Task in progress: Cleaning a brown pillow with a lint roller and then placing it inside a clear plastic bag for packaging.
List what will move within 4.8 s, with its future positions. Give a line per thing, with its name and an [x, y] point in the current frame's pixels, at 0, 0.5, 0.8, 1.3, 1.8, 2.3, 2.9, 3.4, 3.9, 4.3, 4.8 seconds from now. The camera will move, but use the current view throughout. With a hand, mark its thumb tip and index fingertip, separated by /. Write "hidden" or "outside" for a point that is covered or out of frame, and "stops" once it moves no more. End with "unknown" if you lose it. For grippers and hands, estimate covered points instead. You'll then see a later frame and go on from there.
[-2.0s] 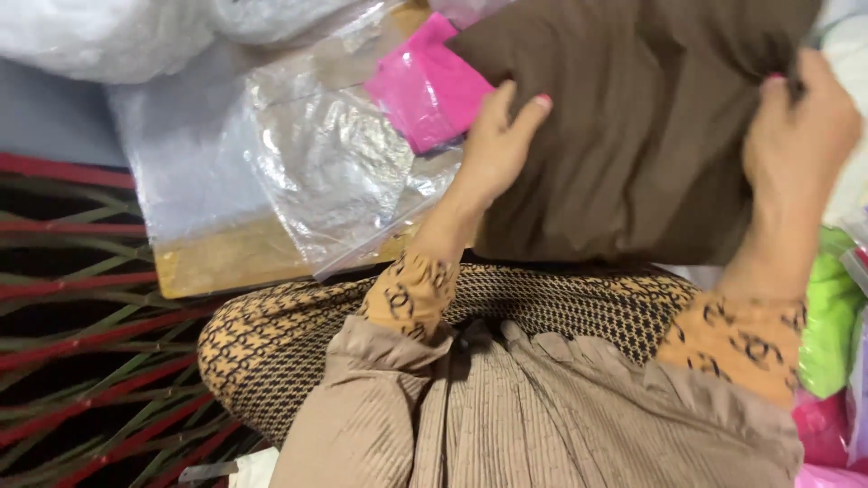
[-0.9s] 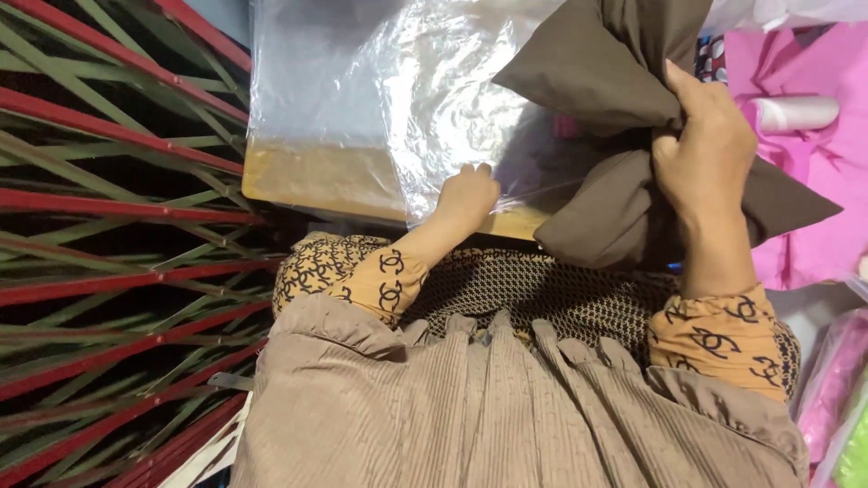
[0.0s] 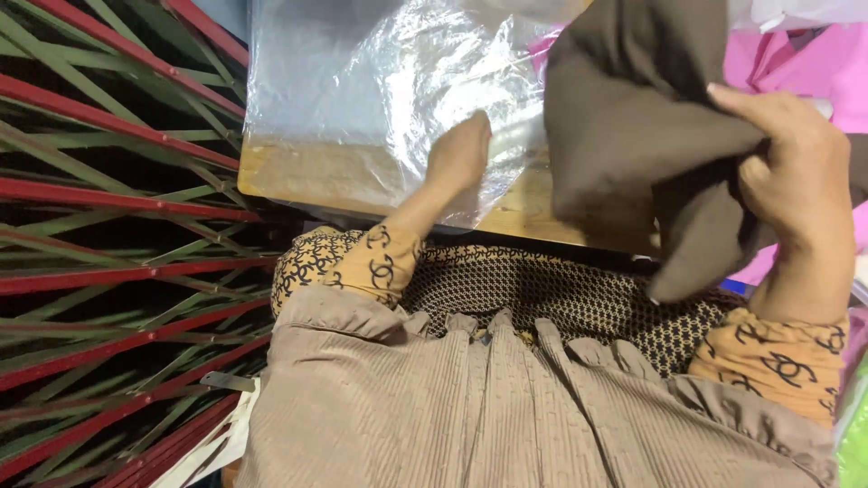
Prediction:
brown pillow: [685, 136] [735, 115] [697, 121] stops
clear plastic zip bag: [475, 95] [479, 99] [470, 102] [470, 107] [465, 106] [458, 115] [444, 110] [438, 108] [453, 114] [443, 109] [449, 105]
left hand: [481, 146]/[489, 147] [495, 175]/[505, 182] [509, 189]/[511, 182] [510, 188]/[508, 180] [505, 180]/[499, 171] [502, 193]/[502, 181] [469, 152]/[473, 146] [428, 123]/[424, 78] [415, 178]/[414, 183] [361, 124]/[305, 55] [392, 205]/[417, 167]
right hand: [764, 167]/[716, 90] [755, 147]/[790, 37] [555, 182]/[555, 174] [524, 192]/[532, 198] [529, 183]/[540, 189] [511, 186]/[514, 184] [502, 166]/[505, 168] [502, 186]/[527, 185] [570, 140]/[580, 142] [565, 128]/[534, 67] [549, 146]/[568, 138]

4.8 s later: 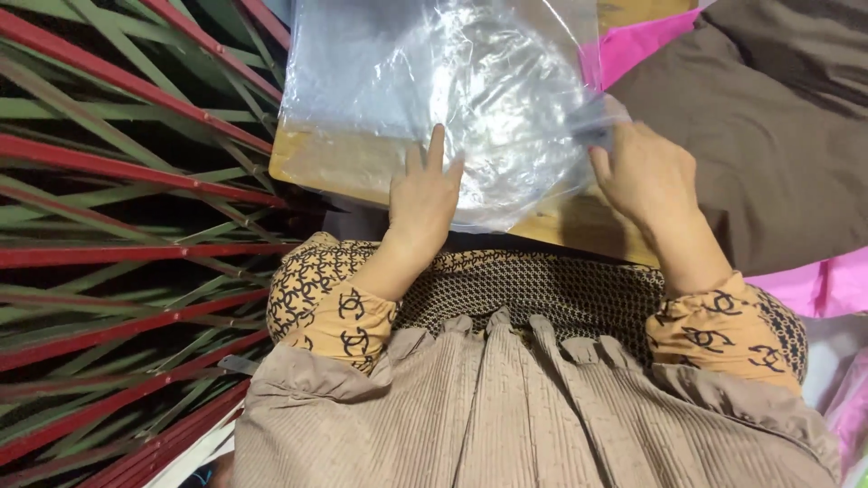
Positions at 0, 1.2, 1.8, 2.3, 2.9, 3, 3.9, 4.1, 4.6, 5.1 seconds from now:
brown pillow: [762, 133] [762, 133] [826, 129] [854, 160] [715, 202] [666, 233] [634, 184] [638, 187] [609, 179] [590, 185]
clear plastic zip bag: [495, 102] [519, 94] [519, 94] [519, 94] [506, 98] [510, 88] [517, 70] [517, 72] [514, 77] [504, 82]
left hand: [427, 200]/[456, 163] [670, 242]/[659, 217] [795, 166]/[768, 182] [847, 157]/[851, 164] [461, 164]/[490, 117] [463, 156]/[498, 99] [485, 185]/[518, 104] [484, 189]/[524, 108] [499, 237]/[542, 159] [587, 132]/[607, 85]
right hand: [598, 152]/[618, 144] [748, 138]/[746, 110] outside outside [816, 223]/[804, 172] [799, 252]/[725, 194] [570, 229]/[553, 154] [544, 196]/[519, 170] [535, 215]/[523, 186] [647, 156]/[655, 137]

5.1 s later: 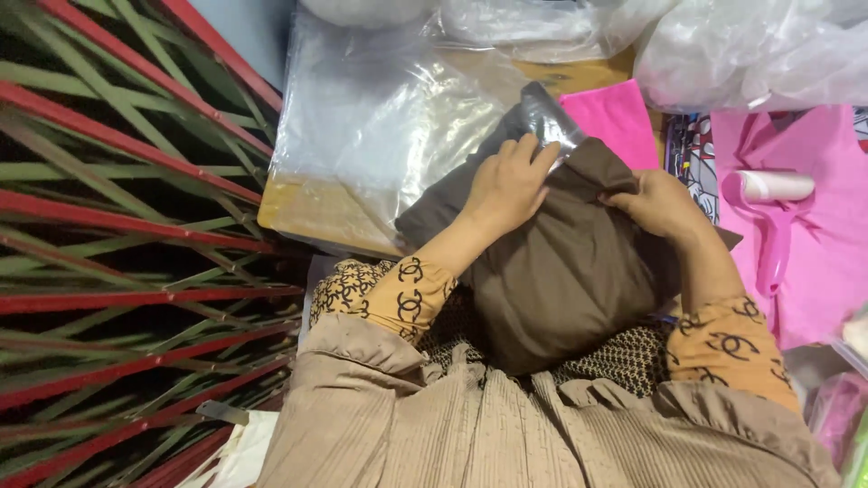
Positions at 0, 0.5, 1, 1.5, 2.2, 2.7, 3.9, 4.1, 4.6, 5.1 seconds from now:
brown pillow: [549, 230] [518, 208] [518, 209] [559, 203] [573, 182] [543, 161] [522, 172] [520, 168] [516, 175] [657, 115]
clear plastic zip bag: [468, 142] [449, 127] [462, 130] [535, 99] [544, 93] [500, 93] [491, 96] [482, 100] [525, 110] [656, 72]
left hand: [541, 185]/[553, 146] [547, 159]/[551, 144] [575, 192]/[579, 187] [455, 183]/[463, 176] [476, 188]/[480, 191] [468, 199]/[470, 199] [541, 193]/[544, 155] [546, 148]/[560, 137] [608, 237]/[613, 238] [555, 262]/[533, 259]
right hand: [597, 205]/[604, 188] [572, 185]/[562, 190] [565, 195]/[554, 197] [630, 199]/[641, 189] [556, 202]/[545, 176] [499, 184]/[504, 130] [589, 182]/[586, 168] [582, 181]/[576, 163] [585, 186]/[581, 172] [537, 162]/[530, 133]

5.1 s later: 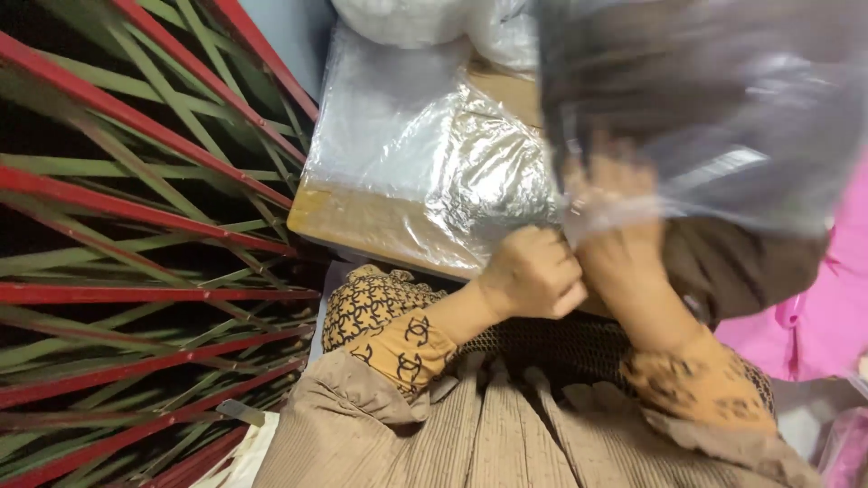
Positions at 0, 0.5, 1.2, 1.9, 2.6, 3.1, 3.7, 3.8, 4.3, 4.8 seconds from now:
brown pillow: [698, 149] [616, 209] [609, 224] [595, 221] [555, 183] [553, 183] [545, 197] [545, 186] [561, 142] [628, 162]
clear plastic zip bag: [698, 108] [573, 158] [572, 173] [535, 159] [509, 132] [513, 138] [499, 143] [502, 132] [519, 107] [600, 112]
left hand: [590, 283]/[567, 279] [591, 251]/[573, 221] [587, 304]/[584, 269] [611, 271]/[598, 272] [534, 227]/[529, 224] [535, 270]/[528, 253] [534, 273]/[525, 257] [526, 268]/[515, 252] [537, 173]/[538, 162] [566, 211]/[558, 143]
right hand: [574, 186]/[569, 158] [548, 268]/[542, 244] [612, 282]/[613, 259] [553, 215]/[550, 168] [524, 192]/[526, 148] [533, 257]/[521, 226] [562, 217]/[568, 177] [563, 245]/[566, 198] [629, 207]/[686, 125] [769, 231]/[753, 206]

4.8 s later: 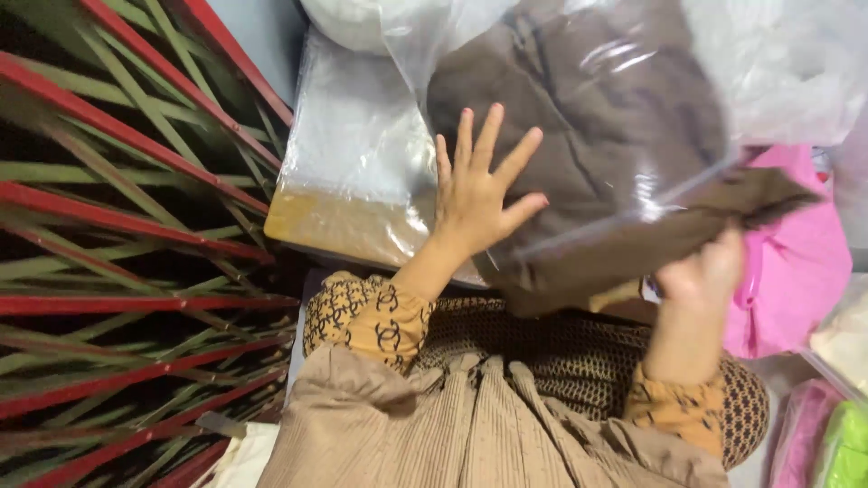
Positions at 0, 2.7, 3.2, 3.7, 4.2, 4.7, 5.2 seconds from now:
brown pillow: [597, 156] [470, 173] [466, 150] [483, 137] [483, 146] [478, 136] [478, 130]
clear plastic zip bag: [570, 108] [450, 130] [468, 119] [475, 115] [477, 128] [467, 121] [474, 120]
left hand: [542, 204]/[532, 138] [570, 174]/[567, 178] [588, 200]/[587, 201] [460, 215]/[458, 185] [427, 238]/[427, 219] [433, 241]/[434, 215] [443, 220]/[445, 203]
right hand: [726, 216]/[710, 194] [514, 150]/[508, 124] [474, 150]/[465, 127] [489, 188]/[510, 142] [480, 223]/[483, 180] [435, 213]/[425, 179] [491, 234]/[504, 193]

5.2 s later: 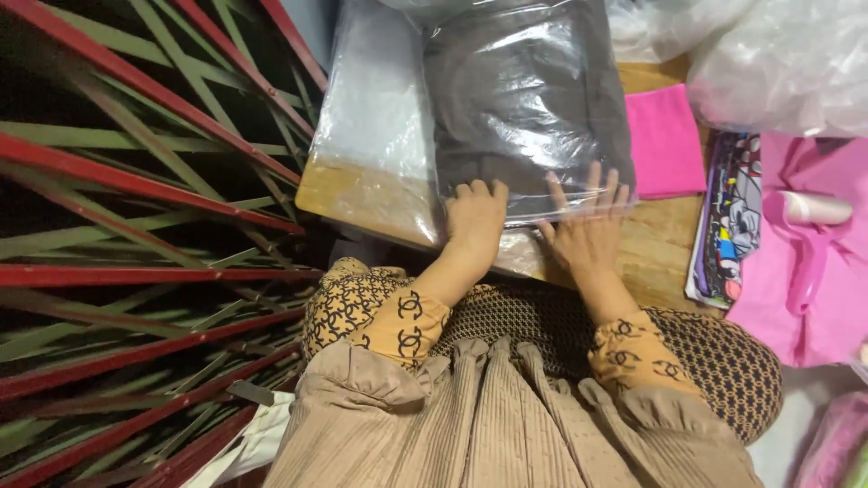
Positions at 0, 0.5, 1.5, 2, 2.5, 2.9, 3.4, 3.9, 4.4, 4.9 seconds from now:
brown pillow: [529, 108] [547, 105] [559, 125] [552, 122] [552, 122] [539, 124] [533, 117] [522, 111] [526, 132] [572, 132]
clear plastic zip bag: [529, 98] [547, 91] [556, 115] [558, 111] [546, 108] [536, 115] [529, 109] [520, 105] [530, 136] [570, 154]
left hand: [486, 204]/[489, 187] [556, 200]/[564, 172] [559, 266]/[551, 220] [542, 225]/[536, 222] [530, 229]/[533, 220] [547, 228]/[542, 225] [555, 244]/[549, 248] [545, 228]/[541, 234] [570, 276]/[571, 296] [555, 162]/[543, 141]
right hand: [535, 221]/[552, 179] [537, 214]/[547, 173] [609, 219]/[596, 227] [541, 250]/[530, 234] [527, 239]/[528, 237] [513, 210]/[506, 176] [470, 174]/[466, 118] [514, 143]/[522, 107] [528, 132]/[569, 72] [561, 164]/[579, 133]

